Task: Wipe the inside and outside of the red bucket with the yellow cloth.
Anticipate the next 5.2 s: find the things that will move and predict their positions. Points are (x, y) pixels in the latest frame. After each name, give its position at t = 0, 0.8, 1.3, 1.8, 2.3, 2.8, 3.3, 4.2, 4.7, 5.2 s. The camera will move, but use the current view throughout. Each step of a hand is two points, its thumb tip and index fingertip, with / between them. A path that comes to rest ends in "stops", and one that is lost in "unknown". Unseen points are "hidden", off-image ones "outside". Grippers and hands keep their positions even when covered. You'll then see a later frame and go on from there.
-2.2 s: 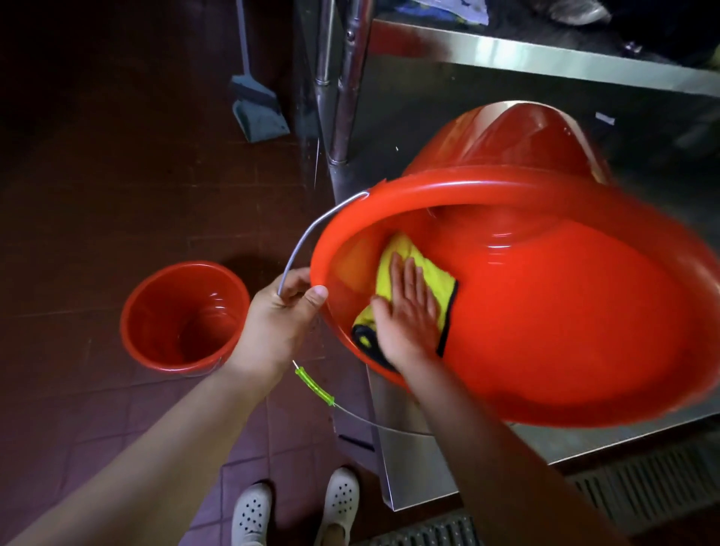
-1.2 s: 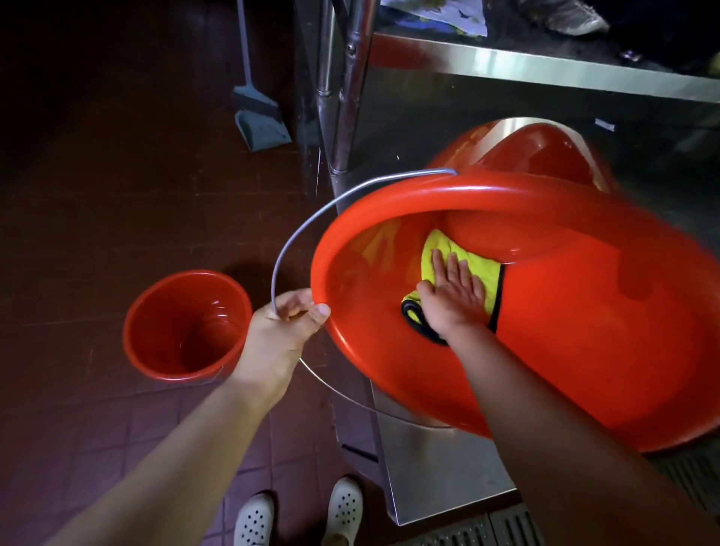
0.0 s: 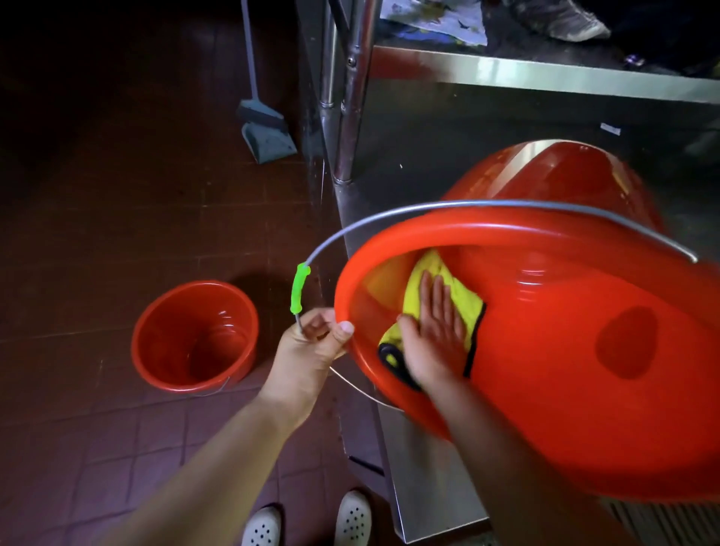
large red bucket: (540, 326) (535, 326) (536, 343) (536, 338) (542, 358) (526, 325) (510, 308) (505, 315) (514, 322) (552, 338)
yellow cloth with black trim: (433, 317) (483, 299) (405, 355) (483, 305) (412, 370) (456, 297) (410, 329) (447, 304) (411, 337) (465, 320)
left hand: (352, 325)/(346, 322) (346, 304)/(337, 289) (342, 307)/(332, 306) (362, 283)/(346, 268) (362, 312)/(354, 293) (357, 281)/(347, 251) (327, 341)/(321, 323) (324, 350)/(327, 336) (326, 321)/(321, 311) (346, 279)/(328, 276)
right hand: (402, 313)/(427, 274) (450, 296)/(466, 262) (377, 366)/(392, 308) (451, 297)/(468, 266) (378, 388)/(392, 328) (425, 298)/(437, 259) (375, 339)/(390, 288) (415, 303)/(430, 265) (381, 350)/(393, 298) (437, 312)/(448, 280)

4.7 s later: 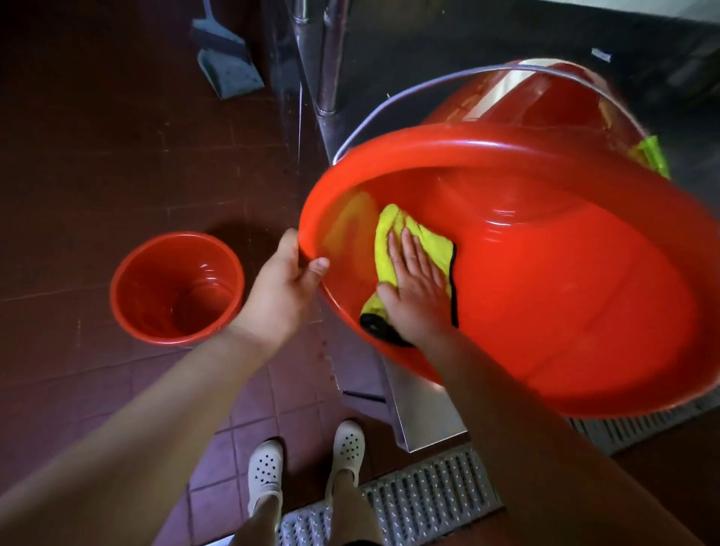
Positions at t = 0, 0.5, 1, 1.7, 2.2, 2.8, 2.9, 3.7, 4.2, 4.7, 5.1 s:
large red bucket: (518, 248) (565, 254) (611, 267) (612, 251) (592, 259) (627, 216) (628, 211) (618, 224) (607, 208) (578, 214) (564, 226)
yellow cloth with black trim: (409, 272) (459, 254) (431, 356) (553, 237) (458, 275) (436, 294) (443, 315) (429, 288) (407, 285) (404, 277) (402, 281)
left hand: (329, 257)/(322, 248) (355, 207)/(336, 204) (370, 145)/(344, 152) (418, 36)/(382, 96) (423, 90)/(385, 98) (424, 129)/(424, 6) (421, 127)/(421, 4) (452, 121)/(392, 22) (401, 165)/(377, 29) (378, 140)/(349, 44) (384, 144)/(374, 27)
right hand: (380, 286)/(390, 234) (433, 248)/(443, 215) (395, 352)/(395, 289) (503, 225)/(464, 183) (500, 245)/(489, 242) (435, 327)/(401, 298) (436, 343)/(403, 330) (418, 319)/(387, 281) (413, 323)/(375, 296) (389, 314)/(360, 275) (397, 321)/(363, 290)

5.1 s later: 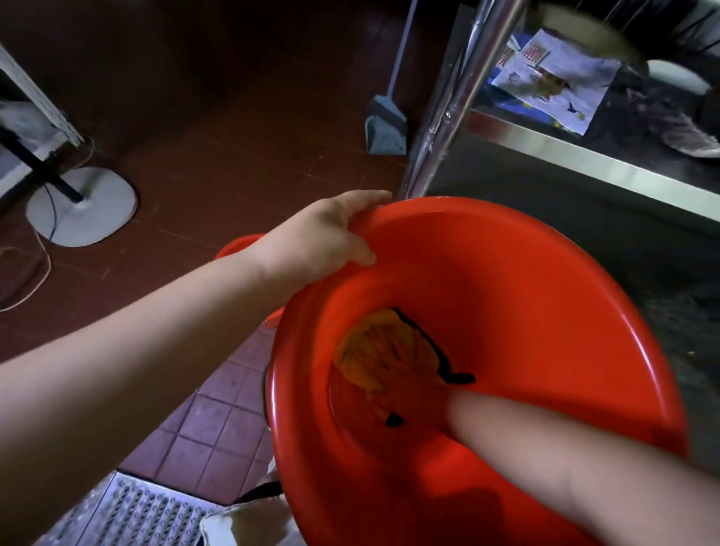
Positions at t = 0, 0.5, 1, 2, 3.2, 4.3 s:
large red bucket: (472, 377) (483, 389) (481, 394) (526, 346) (520, 303) (505, 318)
yellow cloth with black trim: (391, 360) (446, 322) (438, 230) (551, 162) (604, 114) (563, 154)
left hand: (368, 261)/(395, 193) (375, 265)/(404, 199) (384, 268)/(399, 238) (389, 246)/(385, 217) (422, 197)/(425, 195) (491, 169)/(486, 162)
right hand: (369, 389)/(359, 350) (434, 313)/(422, 279) (416, 252)/(436, 171) (559, 176)/(588, 106) (623, 166)/(636, 100) (569, 169)/(598, 91)

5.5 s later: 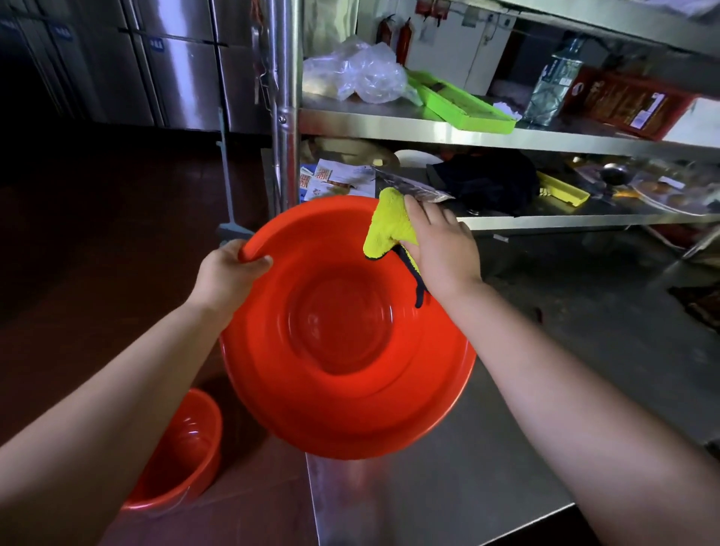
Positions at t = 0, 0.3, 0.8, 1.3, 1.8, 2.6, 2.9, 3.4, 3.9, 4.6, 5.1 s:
large red bucket: (349, 326) (344, 333) (393, 348) (464, 421) (417, 448) (389, 448) (392, 439) (409, 430) (405, 413) (415, 411) (413, 410)
yellow cloth with black trim: (396, 231) (406, 236) (509, 310) (544, 339) (613, 322) (411, 365) (428, 358) (409, 346) (449, 536) (425, 416) (430, 384)
left hand: (269, 252)/(267, 251) (261, 266)/(259, 262) (305, 323)/(292, 320) (437, 466)/(367, 384) (361, 322)/(352, 321) (347, 316)/(341, 319) (312, 302)/(320, 322) (360, 294)/(359, 297) (373, 290)/(372, 294) (369, 290)/(364, 308) (359, 286)/(360, 291)
right hand: (403, 243)/(412, 198) (421, 262)/(423, 210) (520, 309)/(526, 279) (554, 338)/(559, 302) (605, 321)/(653, 286) (413, 363)/(408, 328) (404, 395)/(411, 335) (384, 382)/(372, 336) outside/(401, 534) (405, 453)/(390, 411) (410, 413)/(396, 379)

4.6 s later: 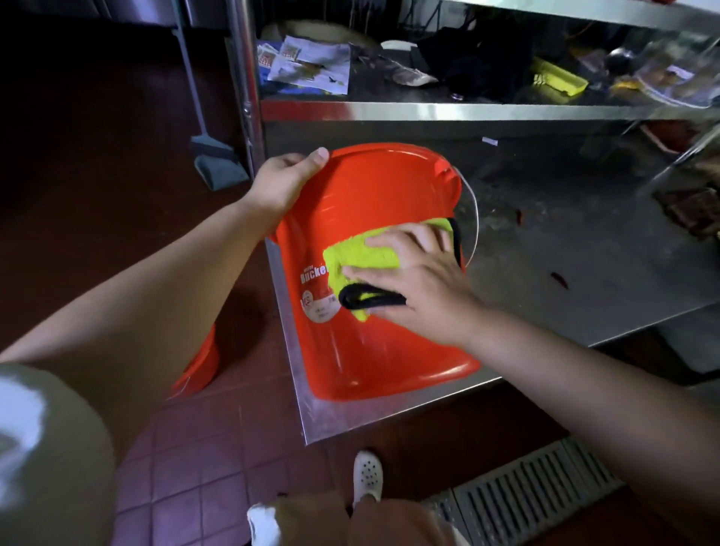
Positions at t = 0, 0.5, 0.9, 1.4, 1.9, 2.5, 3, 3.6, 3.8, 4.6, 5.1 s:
large red bucket: (377, 274) (376, 276) (375, 275) (362, 275) (368, 283) (355, 279) (363, 299) (367, 308) (374, 313) (350, 299) (344, 309)
yellow cloth with black trim: (380, 265) (386, 238) (395, 219) (411, 317) (400, 183) (406, 358) (384, 192) (403, 339) (391, 247) (385, 379) (361, 194)
left hand: (328, 150)/(325, 173) (318, 147)/(322, 158) (309, 152)/(311, 175) (303, 153)/(312, 174) (288, 160)/(297, 181) (353, 135)/(336, 147) (328, 147)/(320, 145) (326, 169)/(324, 192) (330, 169)/(326, 194) (369, 157)/(358, 166) (321, 151)/(322, 169)
right hand: (360, 297)/(346, 262) (367, 265)/(353, 233) (377, 240)/(369, 205) (395, 342)/(382, 307) (384, 204)/(384, 181) (394, 394)/(372, 356) (374, 211)/(362, 174) (386, 375)/(368, 336) (376, 267)/(368, 235) (372, 419)/(347, 375) (345, 217)/(336, 183)

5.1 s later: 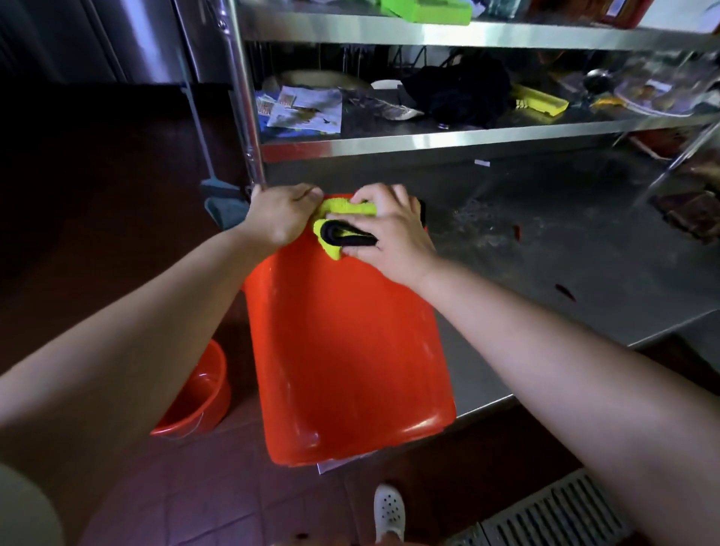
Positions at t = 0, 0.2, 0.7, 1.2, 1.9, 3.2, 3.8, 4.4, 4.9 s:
large red bucket: (347, 332) (342, 330) (335, 320) (377, 310) (376, 311) (355, 311) (351, 303) (345, 314) (345, 307)
yellow cloth with black trim: (354, 223) (340, 249) (371, 399) (373, 221) (386, 307) (356, 224) (401, 378) (344, 209) (390, 361)
left hand: (316, 186)/(318, 203) (299, 192)/(301, 202) (332, 197)/(321, 206) (329, 195)/(334, 202) (357, 178)/(351, 178) (309, 187)/(311, 193) (345, 171)/(329, 178) (304, 183)/(298, 190) (304, 194)/(321, 182)
right hand: (341, 245)/(330, 215) (325, 269)/(315, 240) (364, 447)/(338, 400) (364, 238)/(356, 205) (377, 328)/(361, 299) (349, 242)/(342, 212) (392, 414)/(369, 374) (333, 225)/(324, 195) (374, 395)/(356, 355)

